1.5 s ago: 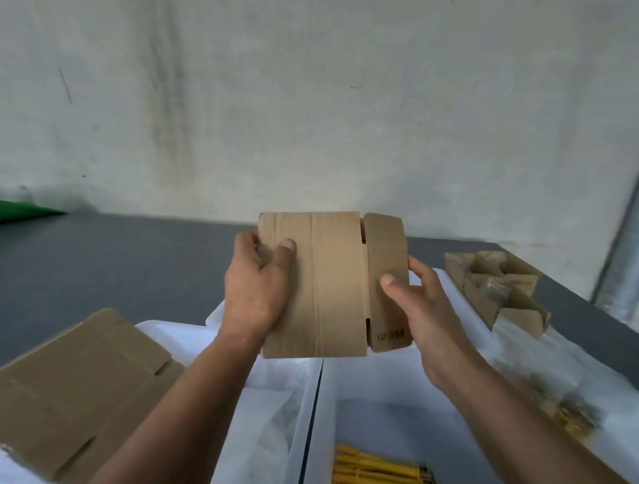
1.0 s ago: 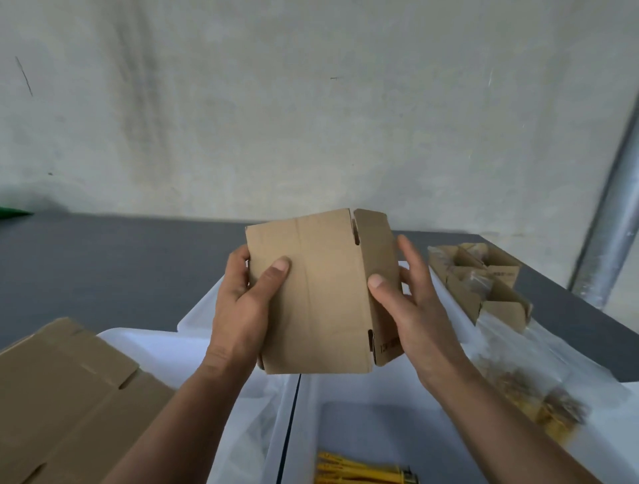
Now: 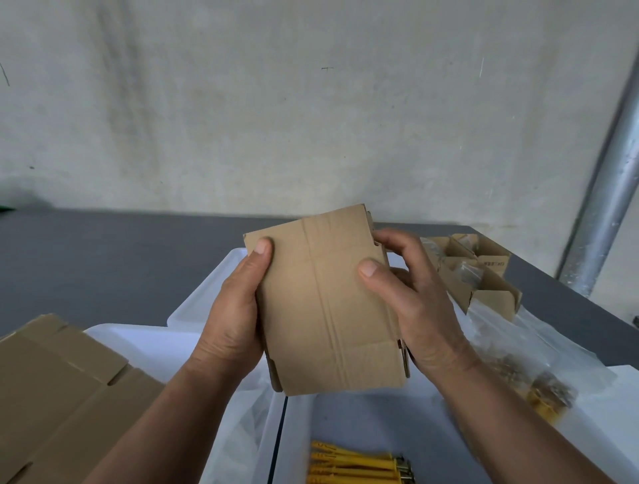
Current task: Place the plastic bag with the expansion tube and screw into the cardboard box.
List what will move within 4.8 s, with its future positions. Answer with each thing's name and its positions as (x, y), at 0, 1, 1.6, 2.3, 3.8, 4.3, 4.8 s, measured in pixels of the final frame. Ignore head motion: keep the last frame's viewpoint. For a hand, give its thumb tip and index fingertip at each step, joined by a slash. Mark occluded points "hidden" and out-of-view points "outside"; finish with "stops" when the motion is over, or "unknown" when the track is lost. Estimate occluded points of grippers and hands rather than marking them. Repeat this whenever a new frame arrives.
brown cardboard box: (327, 301) (342, 318) (354, 325) (350, 306) (355, 322) (355, 330) (358, 328)
left hand: (271, 240)/(302, 244) (272, 246)/(283, 232) (340, 260)/(341, 241) (374, 283)/(346, 212) (317, 268)/(358, 291) (331, 273)/(373, 296) (339, 285)/(378, 312)
right hand: (363, 267)/(364, 238) (380, 251)/(380, 236) (395, 246)/(377, 262) (399, 243)/(388, 218) (359, 260)/(352, 237) (351, 261)/(355, 240) (358, 260)/(360, 239)

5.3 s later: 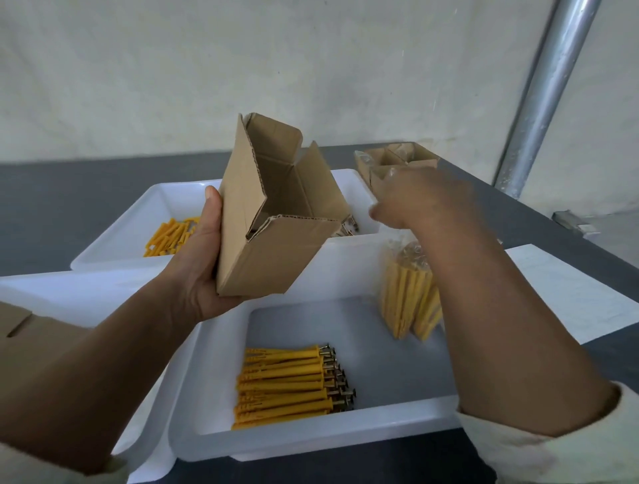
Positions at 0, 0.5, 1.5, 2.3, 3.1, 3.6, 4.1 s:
brown cardboard box: (277, 212) (263, 204) (250, 199) (271, 211) (281, 218) (271, 224) (284, 229)
clear bag of yellow expansion tubes and screws: (403, 279) (344, 281) (310, 279) (350, 211) (370, 103) (316, 183) (310, 203)
left hand: (217, 188)/(274, 212) (205, 188)/(270, 207) (194, 196)/(262, 211) (215, 186)/(274, 211) (229, 189)/(277, 217) (227, 187)/(279, 216) (235, 190)/(283, 221)
right hand: (381, 207)/(385, 187) (327, 224)/(328, 240) (330, 256)/(342, 250) (380, 149)/(376, 162) (439, 52)/(467, 62) (350, 113)/(358, 127) (333, 137)/(326, 149)

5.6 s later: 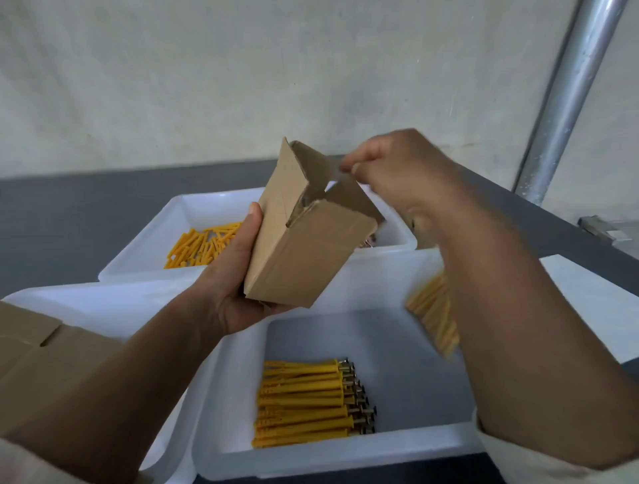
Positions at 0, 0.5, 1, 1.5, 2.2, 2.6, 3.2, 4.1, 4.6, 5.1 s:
brown cardboard box: (308, 230) (305, 227) (260, 211) (276, 212) (263, 213) (244, 210) (268, 216) (280, 227) (288, 232) (292, 232)
clear bag of yellow expansion tubes and screws: (308, 205) (293, 203) (243, 163) (252, 166) (238, 163) (211, 160) (247, 176) hidden hidden hidden
clear bag of yellow expansion tubes and screws: (435, 309) (449, 296) (331, 296) (322, 291) (310, 290) (333, 266) (363, 221) (307, 132) (312, 182) (297, 187)
left hand: (259, 206)/(302, 232) (256, 206)/(303, 231) (223, 211)/(280, 222) (226, 199)/(281, 216) (219, 210)/(273, 222) (208, 211)/(258, 218) (221, 200)/(273, 211) (238, 201)/(285, 212) (250, 204)/(292, 219) (254, 202)/(295, 219)
right hand: (357, 170)/(335, 169) (447, 247)/(448, 250) (320, 241)/(306, 246) (378, 234)/(381, 244) (329, 308)/(327, 301) (322, 256)/(299, 262) (336, 223)/(331, 222) (284, 142)/(303, 135) (285, 189)/(290, 181) (281, 191)/(286, 186)

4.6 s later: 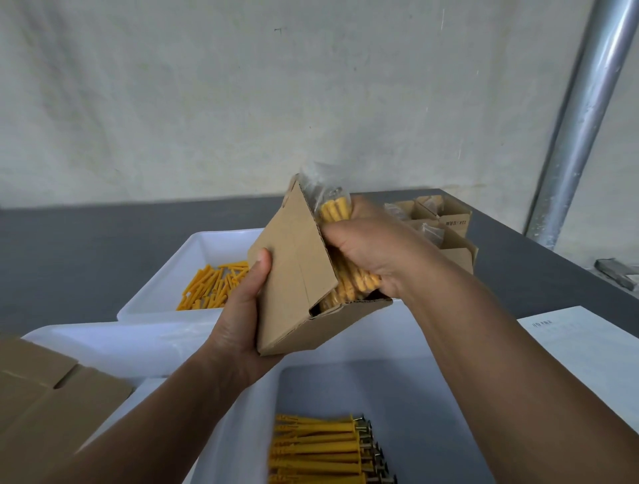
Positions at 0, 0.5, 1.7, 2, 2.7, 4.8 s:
brown cardboard box: (308, 279) (310, 280) (309, 277) (305, 268) (283, 258) (486, 246)
clear bag of yellow expansion tubes and screws: (339, 245) (325, 250) (316, 247) (311, 237) (283, 229) (483, 236)
left hand: (272, 252)/(311, 266) (276, 250)/(313, 265) (274, 250)/(316, 268) (258, 247)/(305, 260) (233, 248)/(286, 252) unknown
right hand: (307, 239)/(311, 229) (302, 240)/(307, 236) (300, 240)/(299, 237) (314, 197)/(320, 212) (281, 223)/(274, 248) (510, 254)/(505, 255)

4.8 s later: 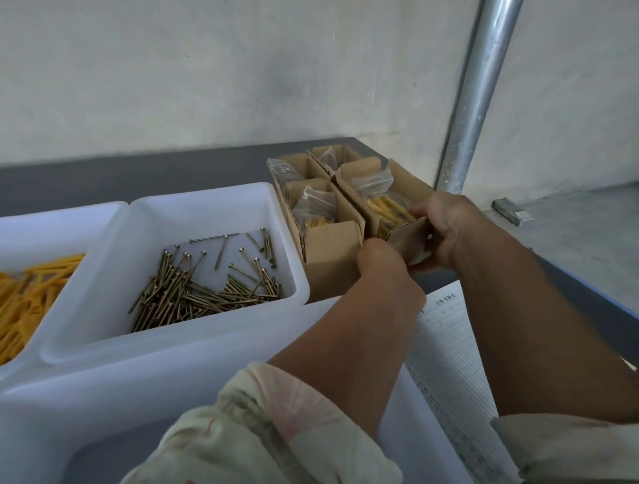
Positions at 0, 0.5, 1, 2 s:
brown cardboard box: (387, 210) (379, 210) (371, 210) (360, 210)
clear bag of yellow expansion tubes and screws: (383, 198) (375, 197) (365, 197) (356, 193)

